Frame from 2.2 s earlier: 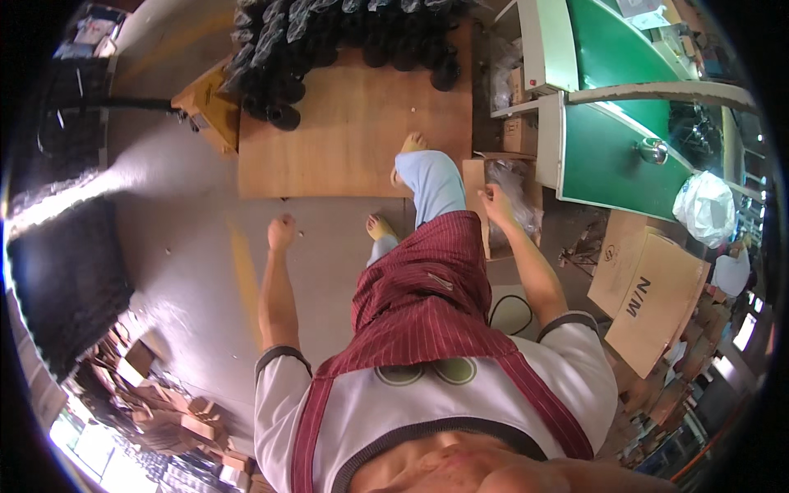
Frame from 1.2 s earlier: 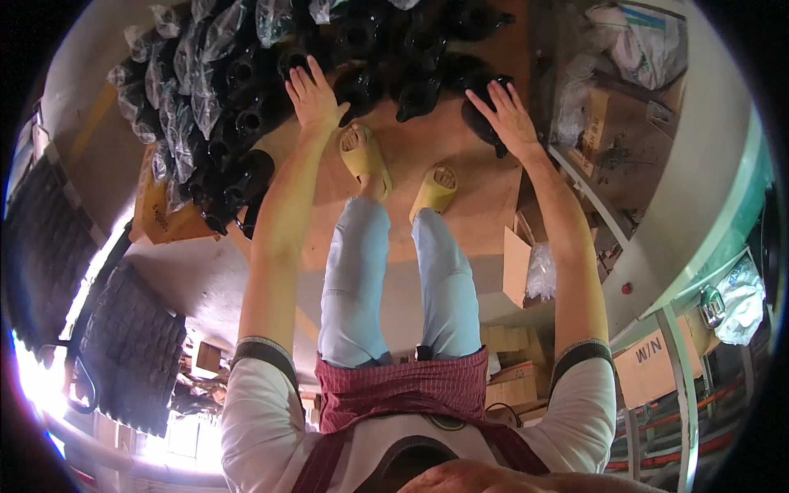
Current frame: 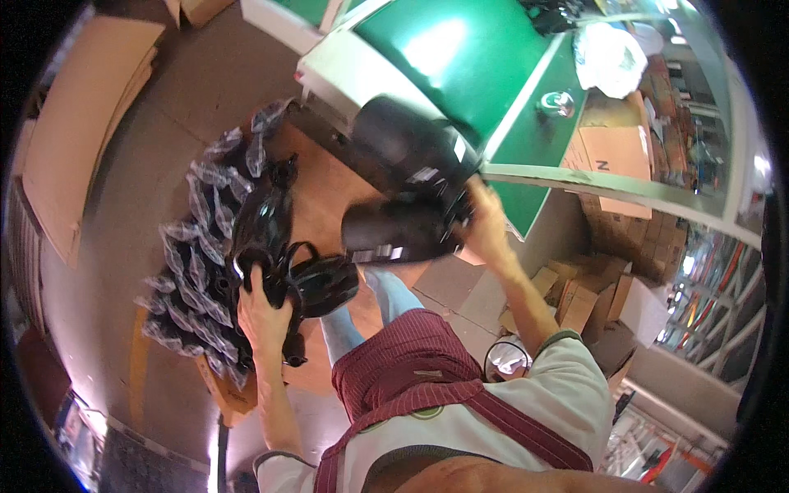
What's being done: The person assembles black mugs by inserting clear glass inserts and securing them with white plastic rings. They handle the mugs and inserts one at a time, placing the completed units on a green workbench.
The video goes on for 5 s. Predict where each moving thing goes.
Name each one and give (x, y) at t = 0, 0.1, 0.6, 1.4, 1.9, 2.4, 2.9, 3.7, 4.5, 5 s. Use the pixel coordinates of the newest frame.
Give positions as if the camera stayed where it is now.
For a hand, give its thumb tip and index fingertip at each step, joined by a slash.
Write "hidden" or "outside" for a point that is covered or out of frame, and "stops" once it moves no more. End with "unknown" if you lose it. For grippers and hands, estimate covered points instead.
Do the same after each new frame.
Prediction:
bunch of black mugs: (284, 253) (307, 222) (428, 43) (423, 29) (423, 29) (423, 29) (423, 29) (423, 29) (423, 29) hidden
bunch of black mugs: (413, 185) (470, 119) (509, 50) (498, 41) (498, 41) (498, 41) (498, 41) (498, 41) (498, 41) hidden
bunch of black mugs: (275, 189) (275, 189) (275, 189) (275, 189) (277, 193) (279, 262) (269, 290) (308, 278) (498, 112) (508, 75)
bunch of black mugs: (280, 348) (280, 348) (280, 348) (280, 348) (280, 348) (280, 348) (284, 353) (288, 330) (399, 96) (435, 29)
left hand: (287, 293)/(256, 260) (309, 263)/(281, 219) (424, 76)/(419, 59) (328, 219)/(310, 212) (314, 336)/(311, 337) (302, 361)/(287, 372) (290, 359)/(265, 361) (301, 335)/(279, 339) (389, 146)/(378, 92) (434, 69)/(434, 23)
right hand: (448, 218)/(458, 181) (492, 162)/(516, 136) (493, 81)/(523, 72) (455, 96)/(472, 74) (287, 200)/(278, 170) (283, 248)/(247, 256) (272, 282)/(249, 289) (339, 277)/(316, 256) (478, 141)/(514, 134) (484, 104)/(522, 99)

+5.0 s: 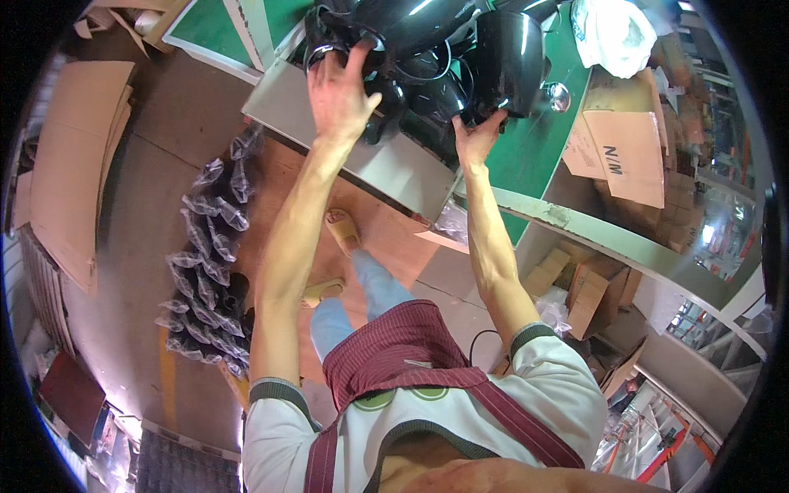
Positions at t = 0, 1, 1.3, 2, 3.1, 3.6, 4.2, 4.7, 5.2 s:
bunch of black mugs: (376, 43) (383, 50) (380, 55) (374, 73) stops
pair of black mugs: hidden (244, 316) (244, 316) (244, 316) (244, 316) (278, 326) (306, 332) (302, 343) (478, 322)
black mug: hidden hidden hidden hidden (229, 301) (240, 288) (319, 303) (418, 351) (517, 345)
left hand: (380, 95)/(365, 44) (413, 112)/(396, 55) (413, 112)/(356, 63) (400, 128)/(336, 101) (271, 345)/(267, 360) (279, 330)/(268, 352) (306, 351)/(282, 366) (303, 358)/(268, 356) (472, 328)/(476, 310)
right hand: (455, 114)/(501, 102) (451, 116)/(487, 66) (455, 126)/(481, 79) (457, 159)/(489, 123) (251, 299)/(239, 299) (251, 281)/(237, 286) (331, 300)/(325, 273) (418, 345)/(425, 317) (526, 345)/(533, 337)

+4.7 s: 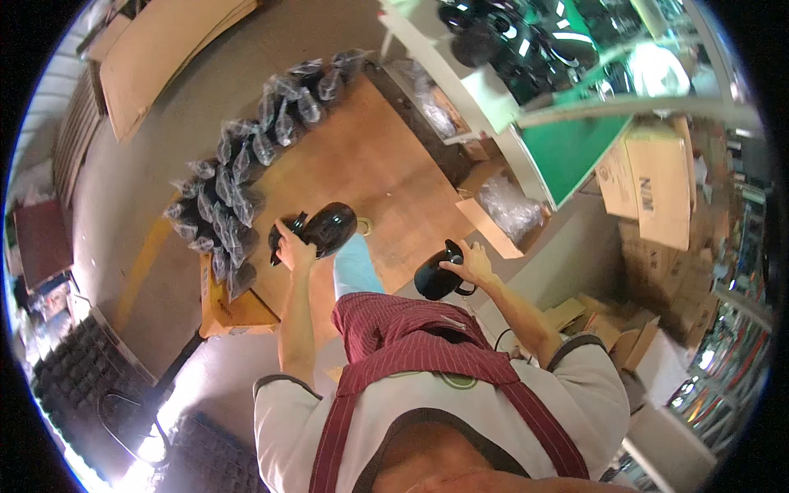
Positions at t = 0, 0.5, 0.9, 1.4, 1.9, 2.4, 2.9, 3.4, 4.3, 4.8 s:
pair of black mugs: (314, 232) (522, 277) (574, 243) (602, 230) (616, 201) (594, 132) (570, 121) stops
black mug: (440, 274) (532, 345) (574, 323) (610, 299) (651, 203) (615, 110) (614, 102) stops
shiny glass insert: hidden hidden hidden hidden hidden hidden (693, 189) (691, 179) (686, 161) (685, 131)
left hand: (309, 244)/(276, 219) (503, 267)/(515, 232) (557, 227)/(576, 195) (588, 215)/(599, 186) (594, 192)/(607, 163) (571, 125)/(573, 90) (551, 122)/(547, 85) (607, 99)/(608, 77) (652, 78)/(653, 77) (685, 120)/(687, 113)
right hand: (443, 265)/(458, 240) (539, 346)/(546, 344) (577, 334)/(585, 331) (614, 304)/(621, 303) (652, 208)/(662, 198) (612, 115)/(619, 98) (658, 126)/(666, 110) (641, 202)/(644, 199) (695, 170)/(690, 171) (690, 141)/(681, 133)

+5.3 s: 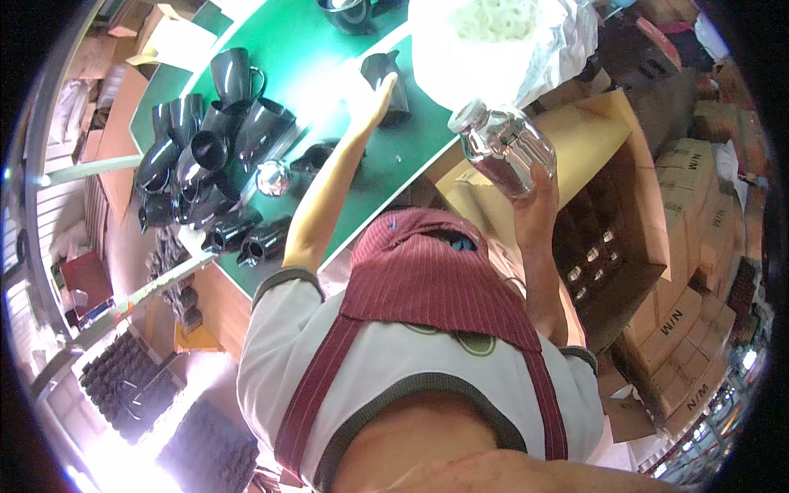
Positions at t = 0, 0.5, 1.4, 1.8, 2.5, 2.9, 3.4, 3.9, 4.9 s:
black mug: (387, 89) (331, 69) (409, 125) (382, 112) (384, 90) (272, 43) (284, 6) outside outside
shiny glass insert: (508, 150) (434, 125) (403, 123) (377, 105) (359, 83) (308, 28) (280, 2) outside outside
white plastic ring: (466, 116) (404, 102) hidden hidden hidden hidden hidden hidden hidden
left hand: (396, 77)/(364, 69) (320, 80)/(310, 76) (399, 210)/(349, 88) (361, 195)/(324, 72) (370, 157)/(332, 62) (276, 70)/(286, 63) (291, 120)/(286, 108) (366, 76)/(366, 60) (462, 34)/(461, 29)
right hand: (535, 163)/(527, 144) (488, 124)/(450, 116) (429, 176)/(431, 137) (427, 153)/(416, 119) (449, 101)/(431, 81) (295, 62)/(299, 39) (287, 11)/(286, 6) (434, 1)/(451, 5) (575, 258)/(588, 249)

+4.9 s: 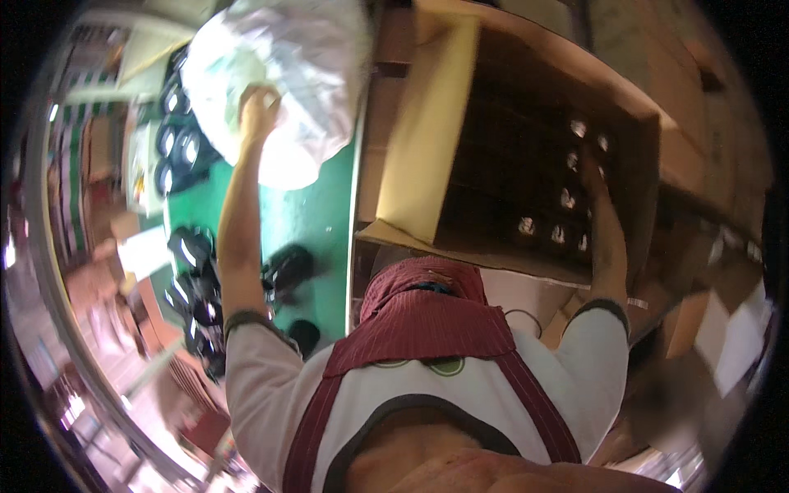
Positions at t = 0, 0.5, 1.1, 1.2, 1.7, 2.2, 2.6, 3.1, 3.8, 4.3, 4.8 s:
black mug: (287, 270) (287, 270) (287, 270) (287, 270) (287, 270) (201, 313) (206, 310) (216, 243) (191, 199) (196, 193) (196, 193)
shiny glass insert: hidden (581, 128) (381, 254) (345, 265) (288, 249) (272, 221) hidden hidden (183, 203) (186, 196) (186, 196)
white plastic ring: hidden (282, 161) (318, 279) (299, 297) (274, 270) (256, 231) hidden hidden hidden hidden hidden
left hand: (275, 98)/(272, 94) (269, 160)/(270, 144) (299, 278)/(304, 258) (281, 301)/(291, 273) (291, 278)/(245, 275) (193, 345)/(174, 329) (223, 332)/(166, 309) (196, 305)/(161, 289) (277, 242)/(279, 235) (303, 153)/(304, 138) (357, 141)/(359, 130)
right hand: (571, 165)/(578, 144) (581, 157)/(602, 124) (429, 264)/(407, 199) (385, 271)/(373, 203) (294, 232)/(293, 221) (272, 190)/(273, 198) (299, 241)/(287, 229) (248, 196)/(240, 183) (206, 208)/(194, 202) (464, 58)/(475, 39) (581, 143)/(589, 138)

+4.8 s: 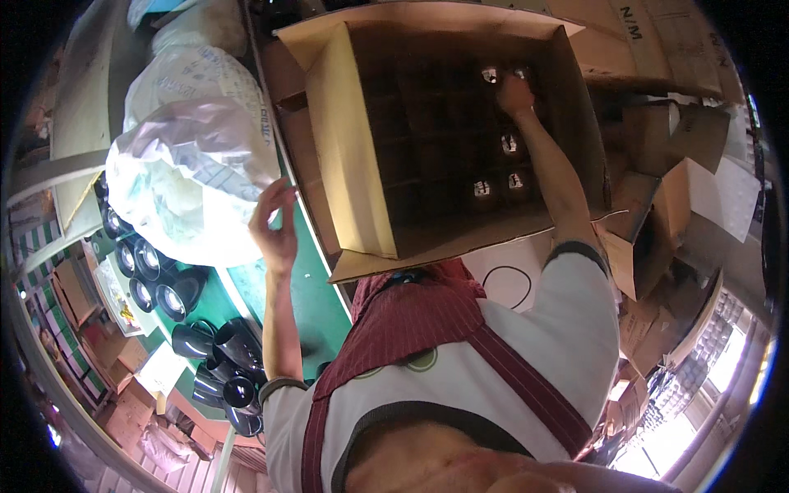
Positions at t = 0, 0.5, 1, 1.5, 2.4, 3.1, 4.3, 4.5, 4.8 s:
shiny glass insert: (519, 75) (518, 72) (518, 66) (243, 266) (241, 367) (260, 344) (228, 361) (232, 356) (218, 354)
white plastic ring: hidden hidden hidden (202, 297) (224, 394) (252, 339) hidden hidden hidden
white plastic ring: hidden hidden hidden (198, 297) (220, 395) (241, 372) (233, 408) (238, 426) (227, 434)
black mug: (240, 343) (240, 343) (240, 343) (240, 343) (240, 343) (240, 343) (218, 382) (217, 388) (211, 396)
left hand: (286, 196)/(283, 185) (200, 233)/(192, 222) (199, 175)/(196, 173) (208, 303)/(197, 301) (242, 400)/(224, 397) (245, 376)/(247, 369) (237, 400)/(231, 412) (242, 418)/(236, 429) (230, 427)/(228, 439)
right hand: (500, 88)/(506, 79) (499, 64)/(509, 53) (529, 79)/(550, 68) (270, 249)/(263, 217) (225, 332)/(240, 345) (245, 309)/(257, 316) (234, 325)/(238, 330) (246, 329)/(233, 320) (233, 326)/(214, 311)

